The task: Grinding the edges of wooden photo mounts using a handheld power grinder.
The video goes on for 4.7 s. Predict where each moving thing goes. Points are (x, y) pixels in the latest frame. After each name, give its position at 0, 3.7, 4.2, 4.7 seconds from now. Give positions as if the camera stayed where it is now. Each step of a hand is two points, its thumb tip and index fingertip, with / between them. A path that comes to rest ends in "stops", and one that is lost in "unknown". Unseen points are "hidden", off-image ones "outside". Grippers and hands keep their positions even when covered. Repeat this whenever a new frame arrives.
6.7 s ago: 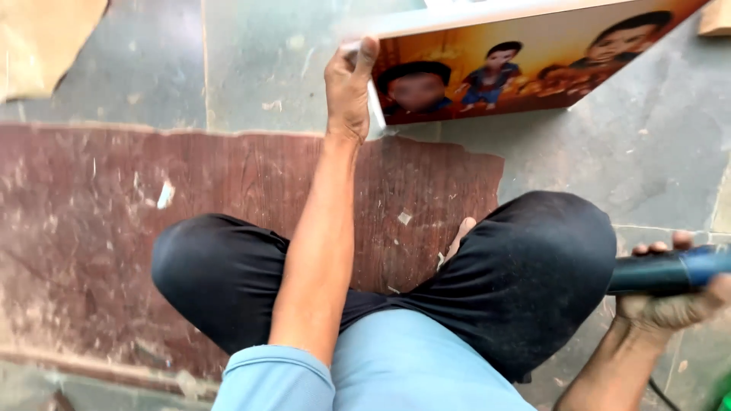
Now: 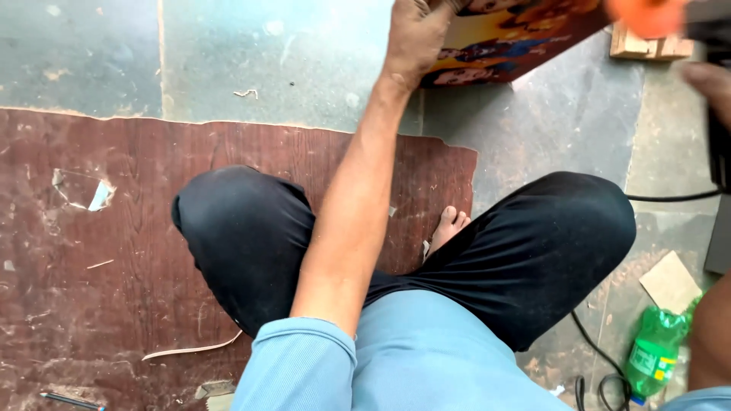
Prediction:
wooden photo mount with colourful child portraits: (508, 34) (566, 65) (530, 31) (512, 30)
blue corded angle grinder with orange disc: (710, 57) (689, 187) (678, 205) (639, 138)
left hand: outside/(468, 0) (611, 1)/(589, 0) outside (437, 8)/outside
right hand: (700, 74)/(700, 68) (675, 183)/(694, 173) (669, 201)/(669, 197) unknown

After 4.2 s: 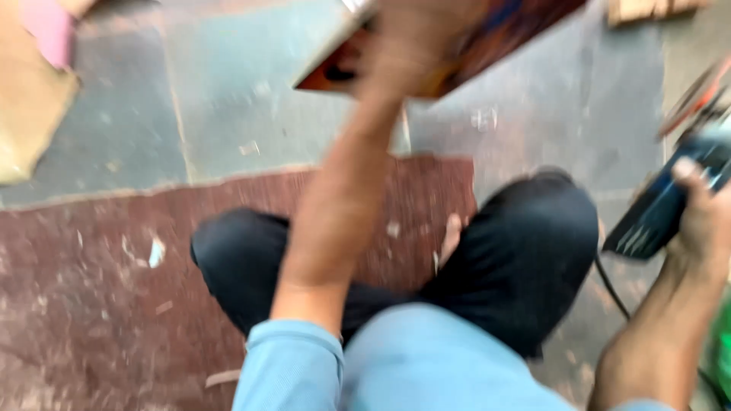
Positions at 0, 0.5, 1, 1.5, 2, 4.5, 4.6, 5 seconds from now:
wooden photo mount with colourful child portraits: (463, 32) (454, 33) (453, 57) (460, 53) (433, 65) (507, 80) (518, 80) (468, 80)
blue corded angle grinder with orange disc: (685, 177) (607, 113) (496, 21) outside outside hidden hidden (633, 245)
left hand: outside (381, 29)/(370, 6) (410, 37)/(402, 17) (392, 50)/(382, 32) (372, 68)/(364, 56) (427, 71)/(421, 54) (439, 71)/(428, 52) (558, 65)/(554, 15)

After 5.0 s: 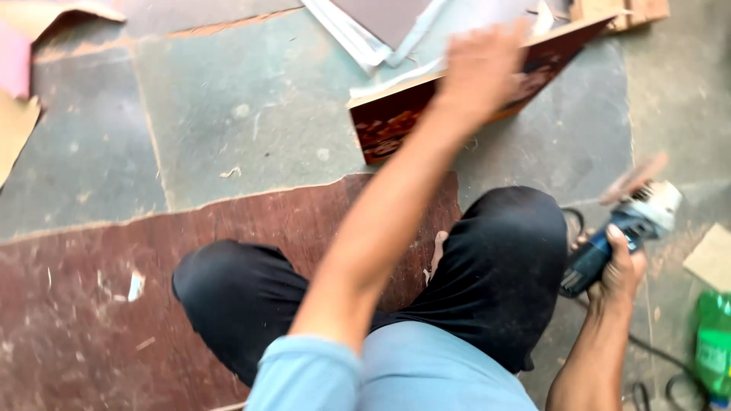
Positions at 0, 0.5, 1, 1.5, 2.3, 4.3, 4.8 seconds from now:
wooden photo mount with colourful child portraits: (440, 97) (435, 77) (397, 97) (393, 79) (406, 87) (441, 90) (419, 96)
blue corded angle grinder with orange disc: (619, 234) (675, 199) (448, 55) outside (641, 22) hidden (537, 263)
left hand: (522, 75)/(511, 30) (373, 76)/(367, 60) (376, 68)/(371, 58) (368, 71)/(356, 56) (366, 83)/(359, 69) (385, 84)/(377, 59) unknown
right hand: (614, 228)/(624, 218) (701, 180)/(677, 179) (440, 97)/(458, 13) (656, 16)/(666, 10) (601, 45)/outside unknown

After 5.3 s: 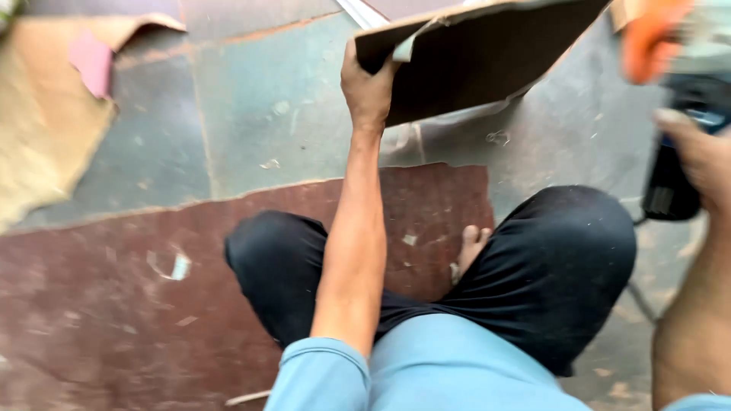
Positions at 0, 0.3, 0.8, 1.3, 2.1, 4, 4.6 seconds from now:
wooden photo mount with colourful child portraits: (474, 63) (442, 76) (443, 63) (459, 52) (424, 81) (449, 55) (449, 48)
blue corded angle grinder with orange disc: (562, 125) (486, 25) (561, 26) (593, 99) (635, 196) (647, 98) (613, 171)
left hand: (406, 48)/(388, 33) (398, 56)/(382, 44) (389, 53)/(369, 50) (378, 61)/(354, 45) (508, 37)/(493, 21) (385, 54)/(381, 49) outside

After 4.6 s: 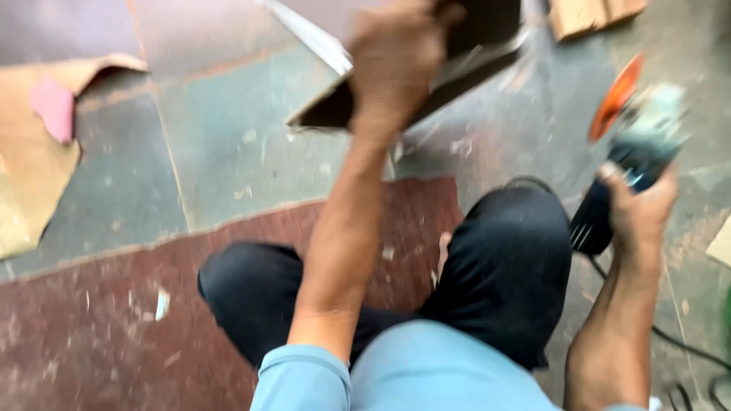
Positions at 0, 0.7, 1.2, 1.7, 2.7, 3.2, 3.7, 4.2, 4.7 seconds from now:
wooden photo mount with colourful child portraits: (440, 63) (366, 128) (384, 99) (398, 60) (375, 112) (350, 100) (375, 86) (128, 128) (156, 277)
blue corded angle grinder with orange disc: (628, 166) (392, 78) hidden hidden (576, 96) (442, 61) (542, 130) (600, 169) (617, 182)
left hand: (450, 5)/(436, 4) (354, 96)/(351, 89) (325, 104)/(336, 114) (294, 90)/(306, 91) (379, 90)/(375, 78) (358, 80)/(353, 76) (353, 95)/(346, 87) (119, 120)/(112, 127) (203, 264)/(201, 253)
right hand: (601, 167)/(634, 144) (401, 114)/(415, 58) unknown

